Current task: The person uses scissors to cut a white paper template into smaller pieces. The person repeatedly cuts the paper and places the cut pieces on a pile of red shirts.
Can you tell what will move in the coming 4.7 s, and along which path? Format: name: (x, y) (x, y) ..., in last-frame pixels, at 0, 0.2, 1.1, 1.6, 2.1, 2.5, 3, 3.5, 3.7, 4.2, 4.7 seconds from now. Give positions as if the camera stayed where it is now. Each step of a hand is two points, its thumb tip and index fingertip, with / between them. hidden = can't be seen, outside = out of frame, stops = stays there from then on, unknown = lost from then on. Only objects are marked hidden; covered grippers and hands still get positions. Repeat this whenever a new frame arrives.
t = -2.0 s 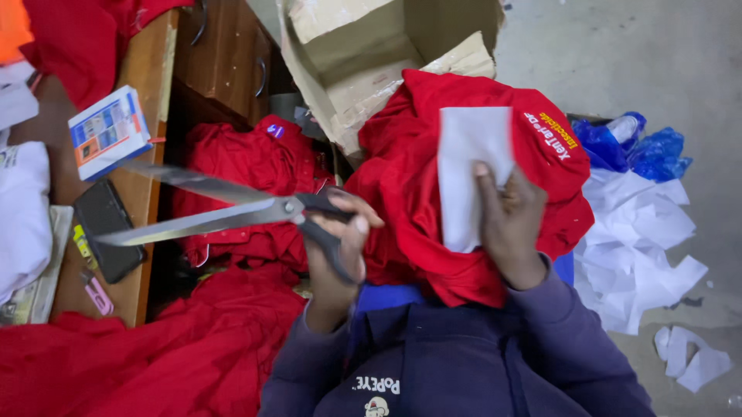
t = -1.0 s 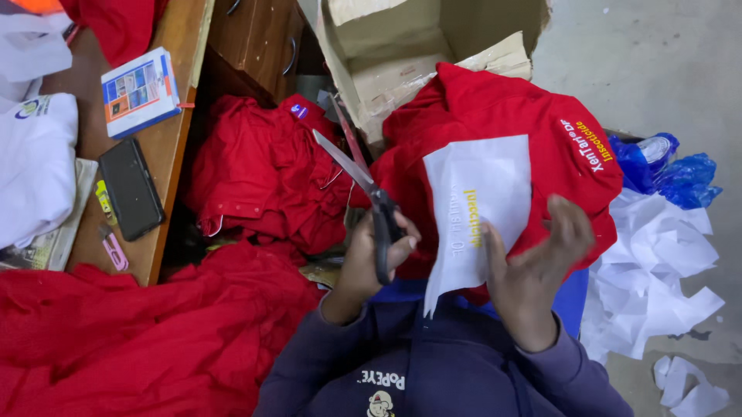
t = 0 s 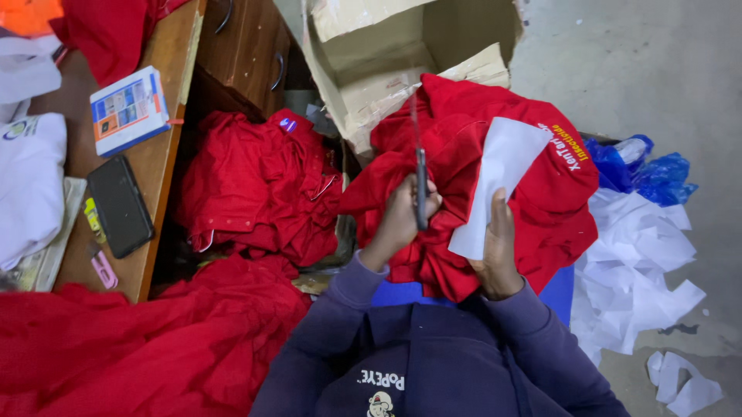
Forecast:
large black-handled scissors: (420, 156) (395, 195) (440, 270) (452, 256) (452, 237) (377, 182) (418, 135) (326, 156) (318, 180) (352, 208) (430, 213)
white backing paper sheet: (499, 183) (511, 182) (500, 189) (498, 201) (479, 209) (450, 183) (449, 205) (437, 196) (448, 199) (460, 194) (471, 203)
small white paper offcut: hidden hidden hidden hidden hidden (469, 245) (634, 224) hidden hidden hidden hidden
red polo shirt: (429, 214) (438, 203) (424, 210) (416, 207) (415, 203) (427, 212) (458, 220) (471, 222) (460, 234) (438, 230) (431, 209)
left hand: (438, 200)/(432, 191) (421, 232)/(415, 229) (425, 318)/(416, 307) (447, 300)/(437, 287) (451, 282)/(437, 267) (399, 212)/(383, 192) (437, 163)/(427, 146) (406, 170)/(388, 160) (394, 193)/(377, 194) (419, 230)/(408, 222) (434, 254)/(423, 235)
right hand: (495, 186)/(483, 194) (500, 179)/(492, 186) (501, 203)/(491, 222) (486, 225)/(483, 253) (474, 243)/(476, 245) (465, 240)/(465, 246) (613, 229)/(624, 237) (484, 261)/(481, 232) (479, 220)/(478, 215) (498, 170)/(522, 161) (423, 255)/(433, 239)

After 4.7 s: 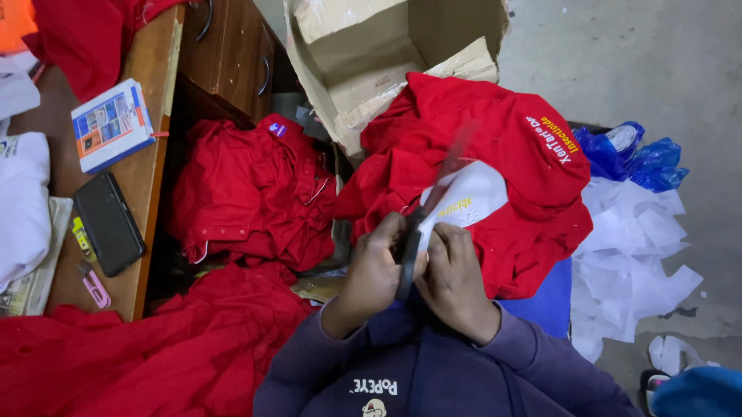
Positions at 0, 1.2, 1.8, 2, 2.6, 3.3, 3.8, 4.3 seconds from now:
large black-handled scissors: (423, 212) (398, 287) (406, 268) (406, 269) (382, 282) (384, 288) (393, 284) (383, 282)
white backing paper sheet: (464, 199) (494, 196) (460, 217) (461, 223) (447, 236) (458, 243) (446, 266) (408, 265)
red polo shirt: (423, 208) (414, 208) (394, 206) (393, 207) (392, 211) (386, 207) stops
left hand: (429, 253)/(417, 235) (379, 331)/(375, 314) (391, 313)/(379, 296) (393, 315)/(382, 305) (330, 312)/(336, 305) (341, 333)/(345, 330) (354, 321)/(357, 310) (345, 321)/(347, 307)
right hand: (418, 255)/(428, 239) (484, 218)/(474, 205) (441, 253)/(439, 270) (438, 260)/(432, 255) (461, 229)/(433, 228) (441, 264)/(440, 264) (425, 293)/(420, 285) (425, 286)/(414, 274)

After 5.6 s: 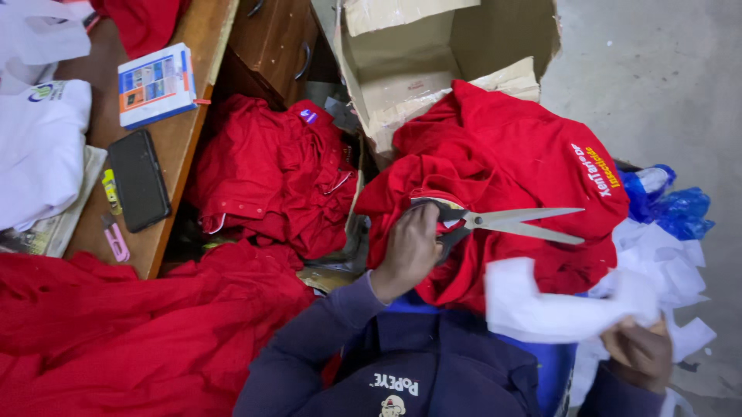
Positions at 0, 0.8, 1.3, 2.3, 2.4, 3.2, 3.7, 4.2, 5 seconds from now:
large black-handled scissors: (478, 220) (291, 174) (223, 167) (453, 198) (483, 214) (462, 176) (467, 168) (459, 190) (464, 312)
white backing paper sheet: (568, 310) (535, 291) (514, 293) hidden hidden hidden hidden hidden hidden
red polo shirt: (446, 214) (282, 179) (281, 183) (273, 176) stops
red polo shirt with XenTari logo: (545, 168) (545, 168) (545, 168) (545, 168) (539, 158) (548, 196) (545, 185) (531, 168) (545, 180)
white backing paper sheet: hidden hidden hidden hidden hidden (499, 287) (509, 257) (535, 236) (591, 231)
left hand: (436, 241)/(434, 212) (279, 186)/(271, 174) (213, 185)/(204, 194) (448, 240)/(438, 223) (472, 257)/(464, 235) (512, 211)/(497, 186) (500, 222)/(493, 207) (485, 229)/(469, 214) (438, 325)/(436, 318)
right hand: (575, 310)/(562, 317) (576, 286)/(562, 296) (555, 285)/(535, 282) (563, 234)/(581, 221) (596, 204)/(595, 201) (529, 313)/(561, 319) (501, 240)/(509, 240) (658, 269)/(681, 277) (588, 254)/(574, 239)

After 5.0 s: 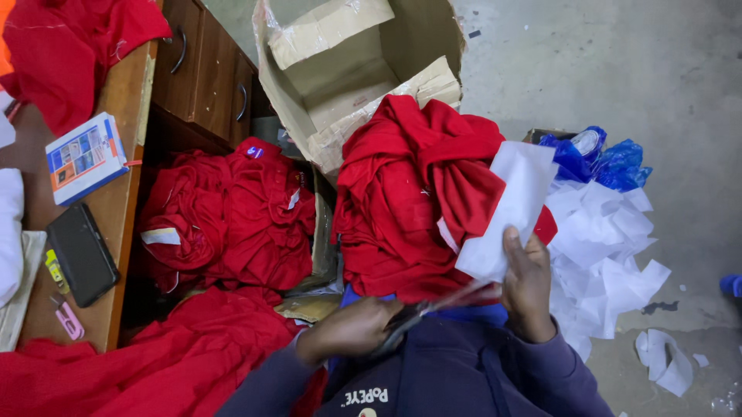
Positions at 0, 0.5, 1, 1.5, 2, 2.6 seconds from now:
large black-handled scissors: (420, 310) (421, 292) (428, 286) (443, 264) (449, 250) (407, 257)
red polo shirt with XenTari logo: (454, 171) (442, 168) (441, 163) (441, 164) (444, 162) (450, 168)
white backing paper sheet: (508, 208) (495, 214) (492, 223) (488, 232) (486, 235) (462, 255)
left hand: (397, 329)/(396, 323) (404, 334)/(401, 318) (417, 329)/(407, 316) (431, 305)/(425, 297) (441, 297)/(429, 284) (370, 269)/(361, 264)
right hand: (509, 229)/(497, 218) (484, 241)/(474, 240) (473, 254)/(463, 257) (469, 262)/(471, 283) (461, 268)/(471, 290) (501, 253)/(501, 246)

